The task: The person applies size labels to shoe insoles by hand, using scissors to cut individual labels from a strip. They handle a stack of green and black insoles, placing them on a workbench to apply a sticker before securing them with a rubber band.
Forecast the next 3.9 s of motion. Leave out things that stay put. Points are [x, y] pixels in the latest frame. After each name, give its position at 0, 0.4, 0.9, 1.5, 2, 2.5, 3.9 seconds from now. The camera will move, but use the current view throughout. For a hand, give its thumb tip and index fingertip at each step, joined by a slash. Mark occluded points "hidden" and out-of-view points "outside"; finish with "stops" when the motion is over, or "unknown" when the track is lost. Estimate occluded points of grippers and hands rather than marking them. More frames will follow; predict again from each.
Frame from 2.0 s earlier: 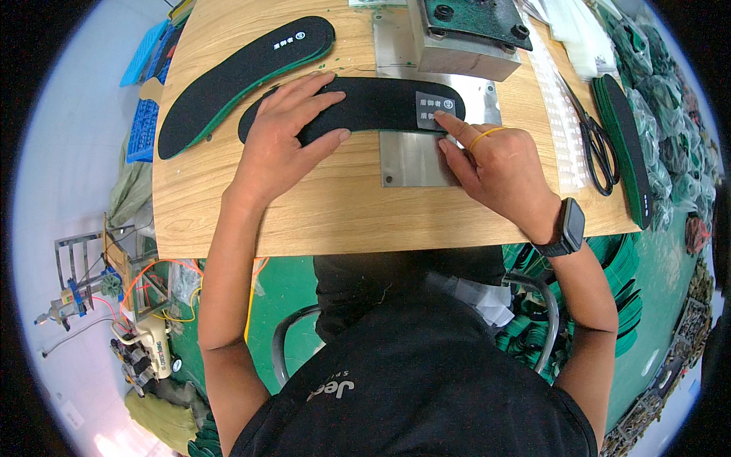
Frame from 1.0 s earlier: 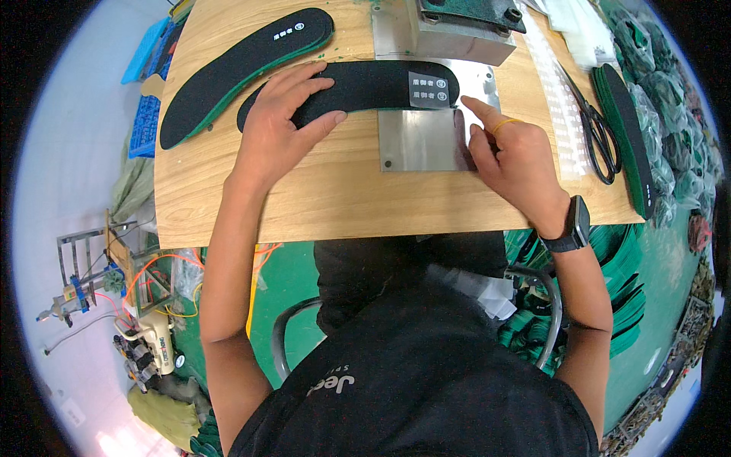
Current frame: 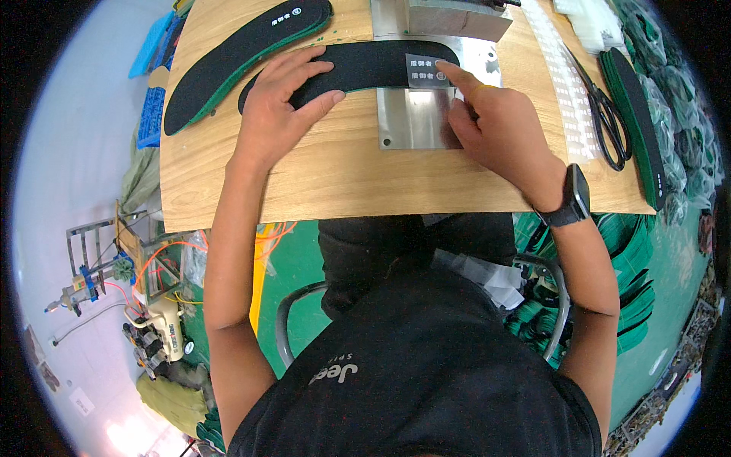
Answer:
yellow rubber band: [522, 136] [527, 150] [550, 179] [550, 172] [557, 183] [546, 171] hidden
left hand: [339, 98]/[328, 67] [336, 98]/[328, 68] [338, 97]/[329, 68] [341, 91]/[337, 64] [338, 95]/[337, 66] [337, 100]/[338, 72] [218, 98]/[206, 58]
right hand: [456, 106]/[445, 74] [485, 149]/[480, 119] [505, 169]/[503, 135] [506, 161]/[506, 131] [517, 174]/[511, 139] [490, 168]/[501, 127] [652, 111]/[651, 115]

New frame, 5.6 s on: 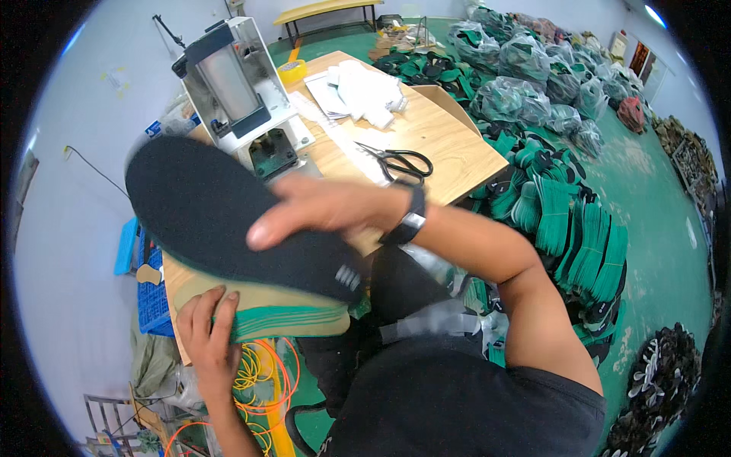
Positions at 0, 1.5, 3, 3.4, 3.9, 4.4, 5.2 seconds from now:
stack of black and green insoles: [265, 311] [213, 297] [361, 339] [324, 319] [371, 256] [384, 230] [368, 254]
yellow rubber band: hidden [208, 256] [383, 323] [374, 299] [360, 262] [392, 274] [360, 254]
left hand: [221, 335]/[217, 303] [221, 317]/[169, 296] [292, 297]/[298, 296] [264, 300]/[270, 300] [347, 300]/[334, 305] [398, 325]/[384, 311] [367, 301]/[366, 262]
right hand: [272, 232]/[258, 233] [236, 301]/[192, 261] [304, 350]/[289, 345] [372, 311]/[323, 256] [392, 287]/[393, 216] [392, 255]/[404, 191] [400, 249]/[401, 226]

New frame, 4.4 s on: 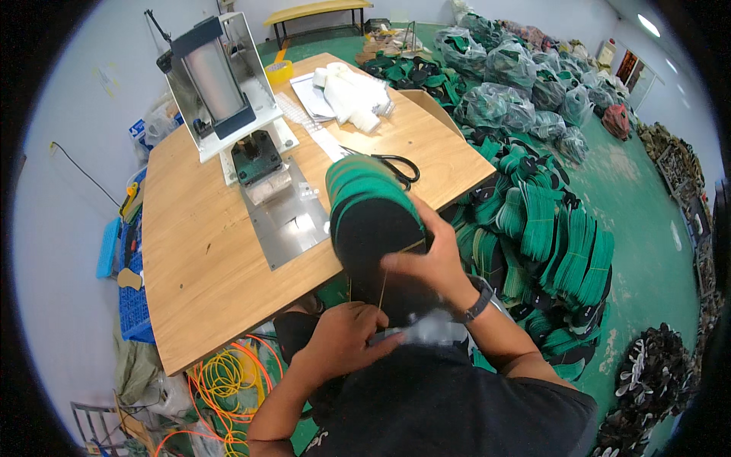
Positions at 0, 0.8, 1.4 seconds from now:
stack of black and green insoles: [377, 234] [360, 258] [362, 248]
yellow rubber band: [384, 280] [351, 259] [375, 281]
left hand: [390, 333]/[375, 318] [359, 308]/[357, 267] [363, 270]/[320, 227]
right hand: [387, 261]/[399, 195] [393, 255]/[395, 231] [418, 333]/[430, 303]

